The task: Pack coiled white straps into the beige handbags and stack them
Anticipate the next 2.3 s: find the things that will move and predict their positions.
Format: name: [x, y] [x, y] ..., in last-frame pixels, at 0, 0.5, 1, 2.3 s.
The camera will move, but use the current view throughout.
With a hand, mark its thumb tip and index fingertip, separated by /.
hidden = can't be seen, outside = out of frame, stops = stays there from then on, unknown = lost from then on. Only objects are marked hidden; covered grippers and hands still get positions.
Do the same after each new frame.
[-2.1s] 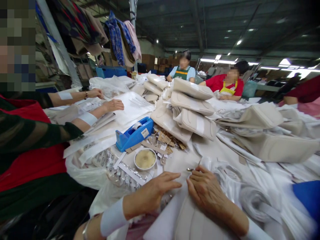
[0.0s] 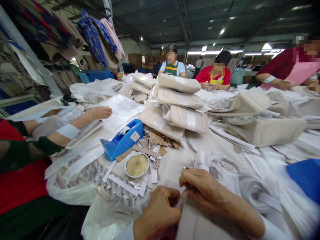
beige handbag with coiled straps: [206, 219] [206, 217] [196, 204] outside
white foam wrapping strip: hidden hidden [174, 207] [235, 223]
left hand: [186, 210]/[178, 214] [188, 230]/[178, 217] [184, 224]/[180, 199] [205, 215]/[187, 179]
right hand: [184, 192]/[185, 192] [178, 191]/[187, 197] [175, 191]/[183, 196] outside/[319, 137]

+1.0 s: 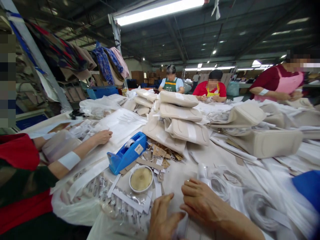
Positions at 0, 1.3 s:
beige handbag with coiled straps: [202, 220] outside
white foam wrapping strip: [181, 225] outside
left hand: outside/[186, 216] [212, 232]/[192, 193]
right hand: [181, 206]/[190, 212] outside/[297, 150]

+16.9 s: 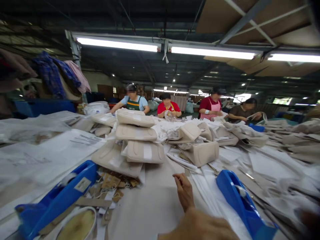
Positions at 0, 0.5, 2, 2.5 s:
beige handbag with clasp: [189, 131] [189, 131] [191, 123] [187, 132]
left hand: outside/[223, 235] [171, 196]/[173, 197] [176, 198]/[177, 199] [168, 187]/[174, 172]
right hand: [177, 178]/[174, 179] [173, 147]/[169, 140] [181, 118]/[182, 118] [185, 114]/[191, 114]

